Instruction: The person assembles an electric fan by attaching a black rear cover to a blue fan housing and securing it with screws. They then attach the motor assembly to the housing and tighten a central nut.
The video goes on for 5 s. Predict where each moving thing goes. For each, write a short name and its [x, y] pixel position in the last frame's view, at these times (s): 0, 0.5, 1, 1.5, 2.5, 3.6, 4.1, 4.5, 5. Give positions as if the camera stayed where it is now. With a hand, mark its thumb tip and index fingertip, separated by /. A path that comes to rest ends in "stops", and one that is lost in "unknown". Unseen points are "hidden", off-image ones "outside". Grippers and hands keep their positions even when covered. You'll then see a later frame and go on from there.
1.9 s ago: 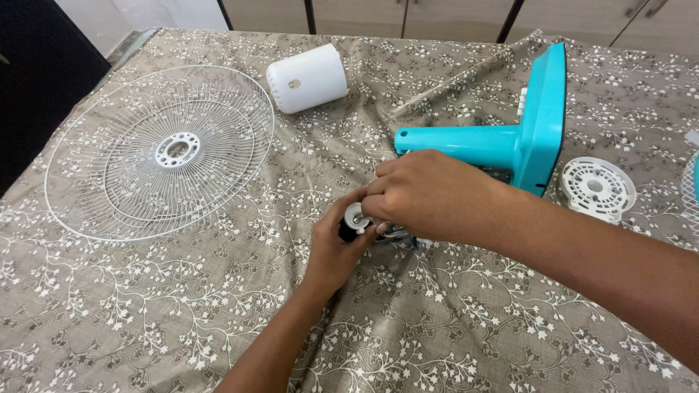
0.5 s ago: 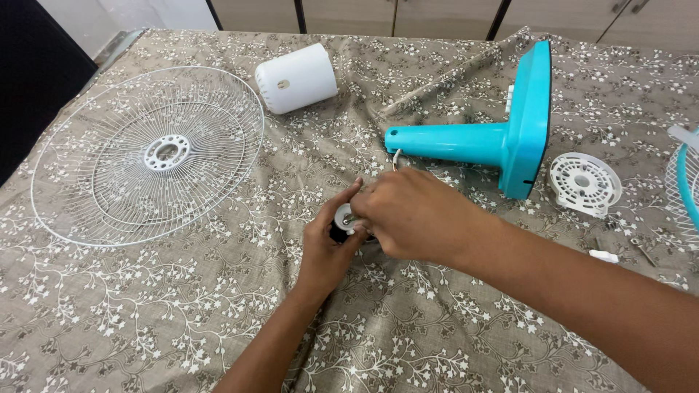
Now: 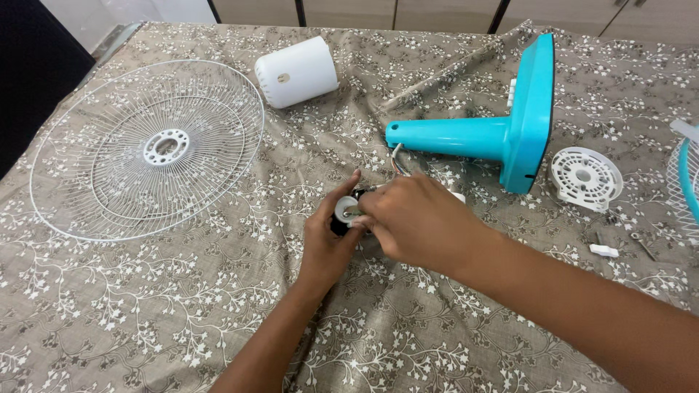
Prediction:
turquoise fan base with stand: [499, 129] [499, 129] [499, 129] [499, 129] [499, 129] [499, 129] [503, 123] [523, 120] [526, 118]
fan motor assembly with wires: [356, 213] [355, 213] [354, 214] [374, 210] [374, 213] [386, 212] stops
green-handled screwdriver: hidden hidden [371, 216] [500, 254] [542, 248] [560, 252] stops
left hand: [371, 223]/[357, 178] [368, 222]/[357, 180] [366, 221]/[354, 178] [370, 223]/[352, 175] [376, 232]/[346, 174] [378, 153]/[368, 142] [398, 168]/[392, 168] [387, 161]/[387, 159] [379, 158]/[388, 158]
right hand: [374, 223]/[381, 221] [361, 219]/[380, 223] [357, 217]/[374, 224] [471, 234]/[461, 221] [525, 249]/[531, 236] [478, 227]/[473, 216] [469, 134]/[459, 125] [489, 131]/[467, 125] [498, 136]/[474, 123]

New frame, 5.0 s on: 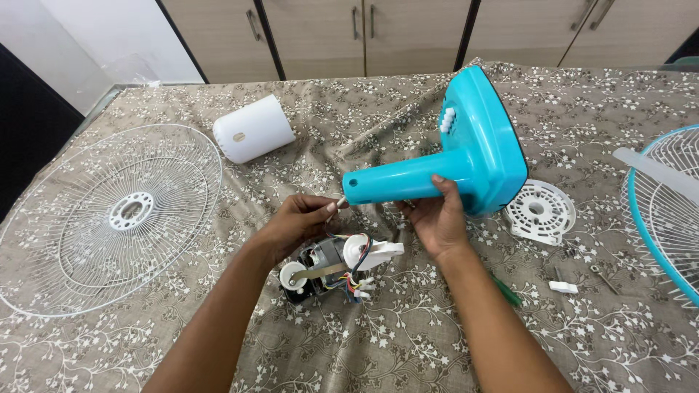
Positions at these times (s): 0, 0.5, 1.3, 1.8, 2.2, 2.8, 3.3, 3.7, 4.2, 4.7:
left hand: [332, 207]/[342, 206] [339, 209]/[331, 203] [343, 213]/[344, 210] [353, 214]/[345, 210] [339, 210]/[334, 209] [364, 216]/[348, 213] [364, 243]/[384, 239] [353, 232]/[362, 227] [316, 240]/[296, 241] [346, 214]/[336, 215]

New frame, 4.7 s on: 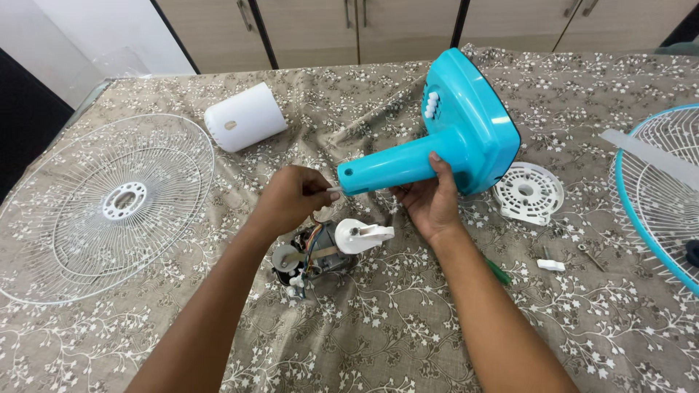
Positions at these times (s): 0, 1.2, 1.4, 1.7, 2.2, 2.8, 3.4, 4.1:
fan motor assembly with wires: [319, 250] [319, 250] [319, 250] [319, 250] [318, 251] [318, 258] [303, 238] [260, 215]
left hand: [336, 197]/[327, 199] [337, 189]/[335, 192] [336, 187]/[334, 190] [319, 182]/[324, 187] [325, 214]/[327, 217] [330, 233]/[328, 233] [313, 222]/[291, 207] [266, 194]/[227, 193]

